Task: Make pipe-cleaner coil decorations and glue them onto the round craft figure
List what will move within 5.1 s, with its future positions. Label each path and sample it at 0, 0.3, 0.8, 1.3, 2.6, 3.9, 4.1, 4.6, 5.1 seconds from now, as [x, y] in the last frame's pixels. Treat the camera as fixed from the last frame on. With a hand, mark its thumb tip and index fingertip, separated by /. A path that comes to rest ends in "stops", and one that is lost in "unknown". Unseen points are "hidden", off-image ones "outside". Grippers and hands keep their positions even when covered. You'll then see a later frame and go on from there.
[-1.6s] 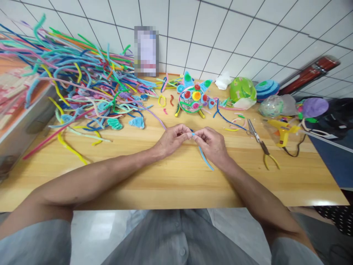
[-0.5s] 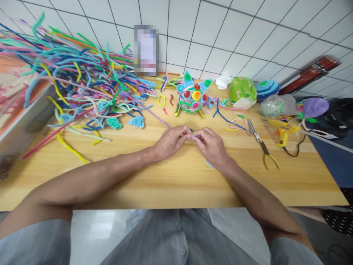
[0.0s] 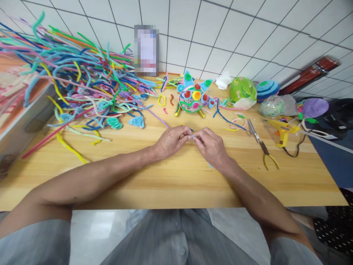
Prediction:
light blue pipe cleaner: [192, 137] [193, 135] [192, 137] [193, 135] [192, 136] [192, 133] [191, 134] [193, 131] [196, 112]
left hand: [191, 137]/[190, 139] [192, 135]/[189, 137] [190, 136]/[189, 139] [193, 134]/[190, 136] [190, 135]/[190, 138] [193, 133]/[189, 136] [191, 133]/[188, 137] [192, 131]/[192, 133] [195, 108]/[191, 116]
right hand: [194, 138]/[193, 141] [193, 136]/[193, 139] [193, 138]/[192, 141] [194, 136]/[195, 139] [195, 137]/[192, 139] [192, 135]/[191, 137] [192, 135]/[192, 138] [197, 132]/[194, 136] [197, 111]/[196, 115]

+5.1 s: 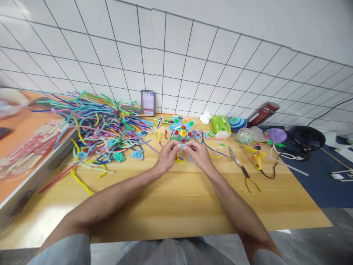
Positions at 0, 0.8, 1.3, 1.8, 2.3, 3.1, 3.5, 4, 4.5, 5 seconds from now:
left hand: [181, 145]/[180, 150] [182, 151]/[182, 153] [180, 150]/[181, 153] [182, 153]/[182, 155] [182, 153]/[182, 155] stops
right hand: [183, 146]/[183, 149] [185, 151]/[185, 154] [183, 151]/[183, 155] [184, 153]/[183, 156] stops

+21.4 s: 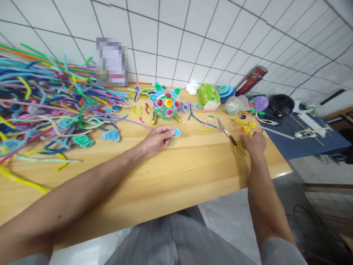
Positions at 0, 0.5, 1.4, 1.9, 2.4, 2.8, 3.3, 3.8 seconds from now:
left hand: [178, 132]/[174, 135] [179, 133]/[175, 135] [180, 136]/[176, 135] [178, 137]/[174, 138] [179, 136]/[175, 131] [172, 137]/[173, 138] [172, 129]/[171, 130] [176, 132]/[175, 132]
right hand: [242, 136]/[251, 134] [177, 135]/[178, 132] [179, 132]/[181, 134] [178, 135]/[180, 132] [179, 136]/[178, 134] [185, 132]/[186, 135] [190, 130]/[191, 132] [178, 136]/[177, 131]

